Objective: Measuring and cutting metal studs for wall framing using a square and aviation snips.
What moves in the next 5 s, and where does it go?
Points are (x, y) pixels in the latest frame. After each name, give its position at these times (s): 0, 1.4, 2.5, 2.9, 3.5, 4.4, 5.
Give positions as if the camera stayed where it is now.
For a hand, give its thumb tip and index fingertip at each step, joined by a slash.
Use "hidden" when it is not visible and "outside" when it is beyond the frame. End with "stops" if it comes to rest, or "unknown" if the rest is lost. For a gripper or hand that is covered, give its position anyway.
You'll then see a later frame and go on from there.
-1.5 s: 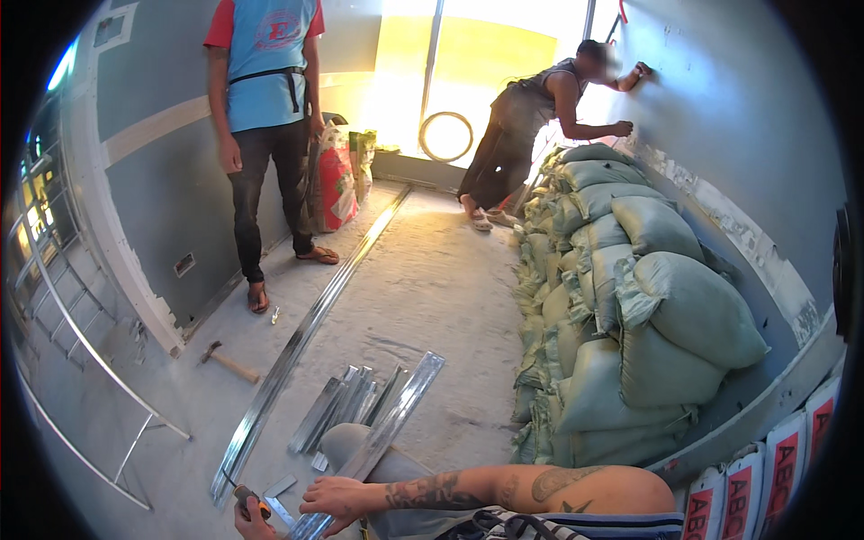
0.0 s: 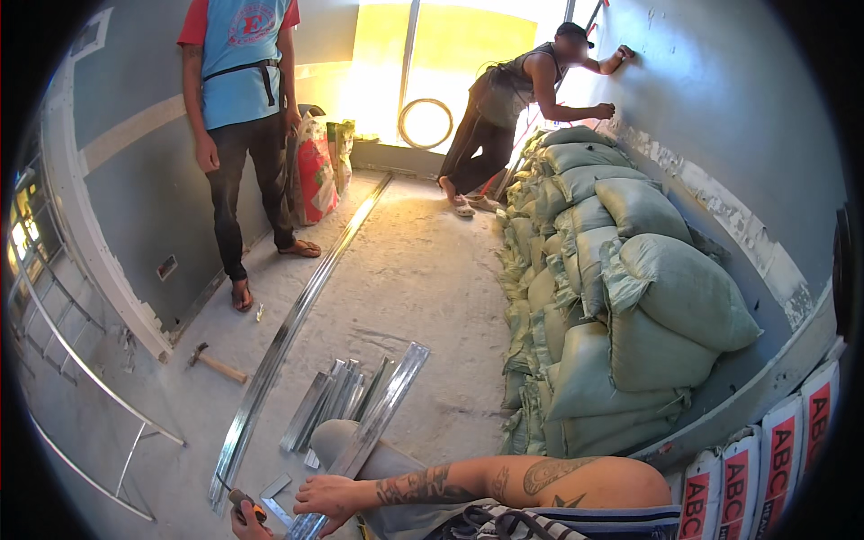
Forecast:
metal stud piece: (354, 455) (353, 459) (351, 472) (348, 487) (350, 484) (320, 539) (319, 539)
orange and black tape measure: (246, 505) (247, 506) (234, 514) outside (359, 504) (351, 488) (372, 448)
left hand: (243, 497)/(254, 504) (243, 498)/(255, 505) (233, 513)/(235, 506) outside/(323, 537) (356, 513)/(356, 504) outside outside
right hand: (327, 534)/(304, 511) (327, 533)/(306, 512) (340, 523)/(303, 515) (337, 528)/(302, 506) (361, 510)/(348, 496) (383, 459)/(358, 457) (381, 422)/(383, 411)

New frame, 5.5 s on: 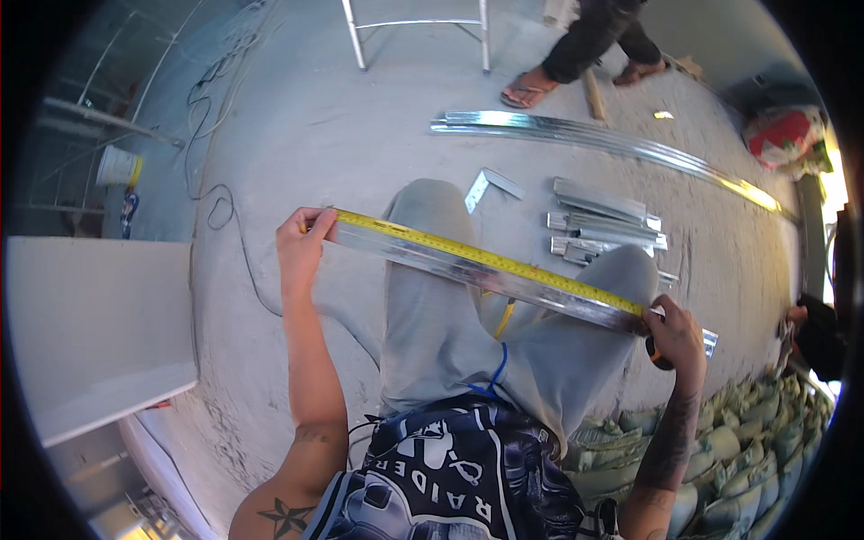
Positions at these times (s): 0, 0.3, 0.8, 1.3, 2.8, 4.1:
metal stud piece: (516, 286) (522, 291) (538, 297) (540, 299) (541, 299) (533, 290)
short yellow pencil: (306, 225) (286, 239) (494, 277) (495, 267) (503, 290) hidden
left hand: (332, 210)/(331, 216) (279, 211)/(288, 208) (506, 279)/(512, 264) (510, 271)/(516, 265) (509, 290)/(514, 290) (443, 251)/(441, 244)
right hand: (650, 313)/(659, 307) (646, 312)/(653, 310) (635, 308)/(645, 307) (633, 306)/(644, 306) (634, 306)/(646, 306) (636, 324)/(647, 300)

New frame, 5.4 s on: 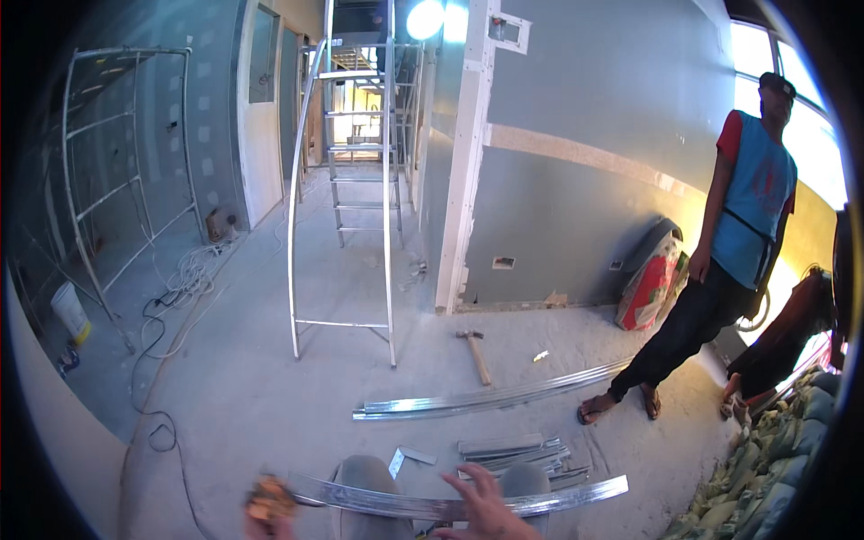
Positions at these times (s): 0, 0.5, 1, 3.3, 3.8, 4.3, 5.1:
metal stud piece: (452, 509) (440, 486) (456, 436) (435, 520) (406, 520) (397, 519) (405, 500)
orange and black tape measure: (270, 499) (321, 494) (310, 484) hidden hidden hidden hidden
left hand: (280, 510)/(272, 494) (328, 503)/(312, 492) (311, 485)/(302, 486) unknown
right hand: (445, 530)/(455, 474) (515, 507)/(517, 476) (519, 492)/(530, 468) (471, 537)/(471, 507) (463, 536)/(460, 505) (464, 539)/(465, 505) (456, 521)/(460, 494)

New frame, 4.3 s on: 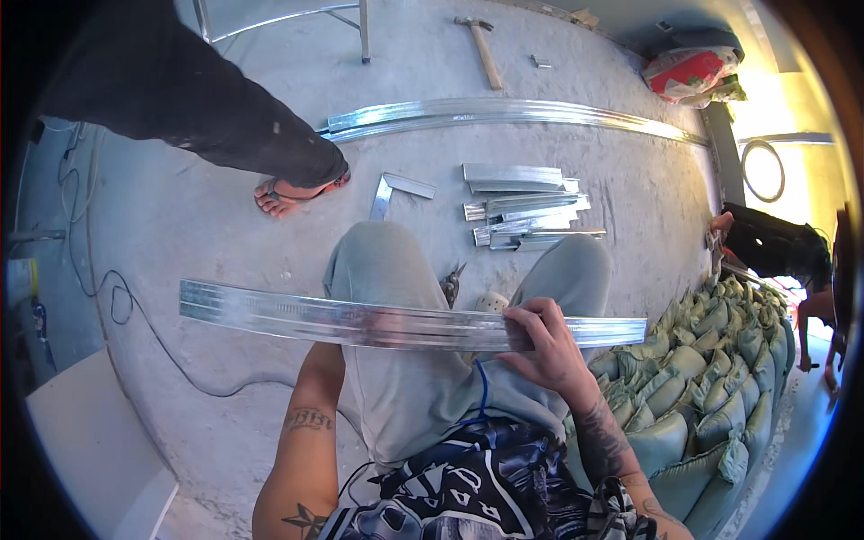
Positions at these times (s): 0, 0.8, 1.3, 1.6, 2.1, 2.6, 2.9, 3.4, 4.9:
metal stud piece: (412, 328) (425, 308) (445, 290) (446, 285) (539, 275) (503, 295) (461, 267) (469, 303) (443, 292)
steel try square: (383, 193) (384, 190) (206, 380) (130, 421) (81, 350) (42, 240) hidden (190, 422) (499, 348)
left hand: (361, 275)/(358, 275) (337, 243)/(343, 245) (237, 398)/(237, 394) (167, 413)/(160, 393) (131, 247)/(133, 235) (167, 288)/(174, 252) (204, 427)/(216, 383) (269, 364)/(292, 360) (502, 380)/(502, 365)
right hand: (504, 357)/(510, 308) (503, 341)/(507, 294) (511, 318)/(518, 273) (506, 312)/(515, 270) (488, 298)/(502, 255) (475, 315)/(478, 277) (485, 299)/(492, 256) (486, 326)/(489, 285) (510, 315)/(495, 278)

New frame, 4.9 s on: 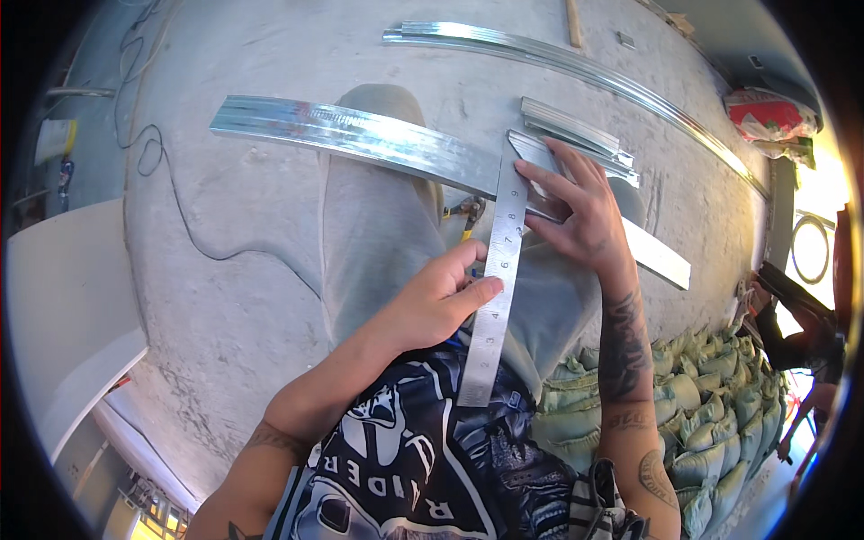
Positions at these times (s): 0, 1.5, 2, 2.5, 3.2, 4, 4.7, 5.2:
metal stud piece: (466, 166) (475, 167) (473, 166) (475, 174) (476, 165) (490, 161) stops
short yellow pencil: hidden hidden hidden hidden (406, 99) (447, 86) (453, 89) (454, 87)
steel try square: (506, 236) (502, 246) (498, 241) (490, 239) (479, 223) (468, 198) stops
left hand: (499, 280)/(504, 269) (496, 280)/(505, 262) (494, 277)/(500, 268) (405, 219)/(413, 206) (395, 114)/(401, 109) (448, 95)/(448, 83) stops
right hand: (529, 220)/(523, 165) (529, 217)/(522, 163) (529, 221)/(519, 164) (525, 219)/(522, 169) (511, 209)/(509, 159) (498, 194)/(499, 157) stops

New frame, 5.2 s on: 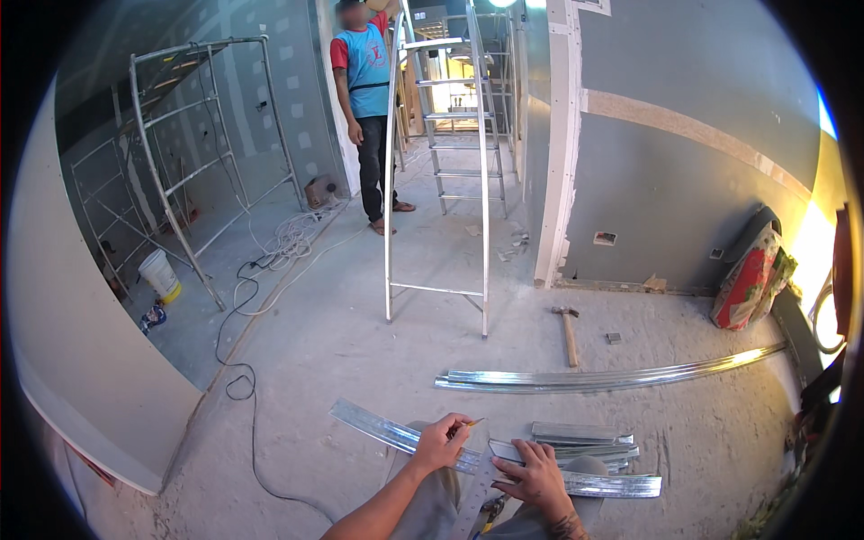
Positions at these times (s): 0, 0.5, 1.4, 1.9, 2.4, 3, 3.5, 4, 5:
metal stud piece: (493, 467) (492, 467) (490, 467) (489, 467) (490, 465) (489, 466) (489, 466) (506, 471) (535, 473)
short yellow pencil: (470, 424) (469, 425) (469, 425) (457, 417) (461, 416) (463, 415) (463, 419) (465, 423) (429, 406)
steel try square: (478, 489) (477, 489) (478, 488) (478, 488) (479, 484) (479, 484) (478, 485) (481, 488) (474, 465)
left hand: (468, 429)/(469, 422) (468, 429)/(468, 424) (471, 430)/(469, 424) (459, 419)/(457, 414) (462, 422)/(461, 417) (462, 422)/(463, 415) (462, 423)/(468, 415) (465, 425)/(468, 422) (432, 405)/(435, 399)

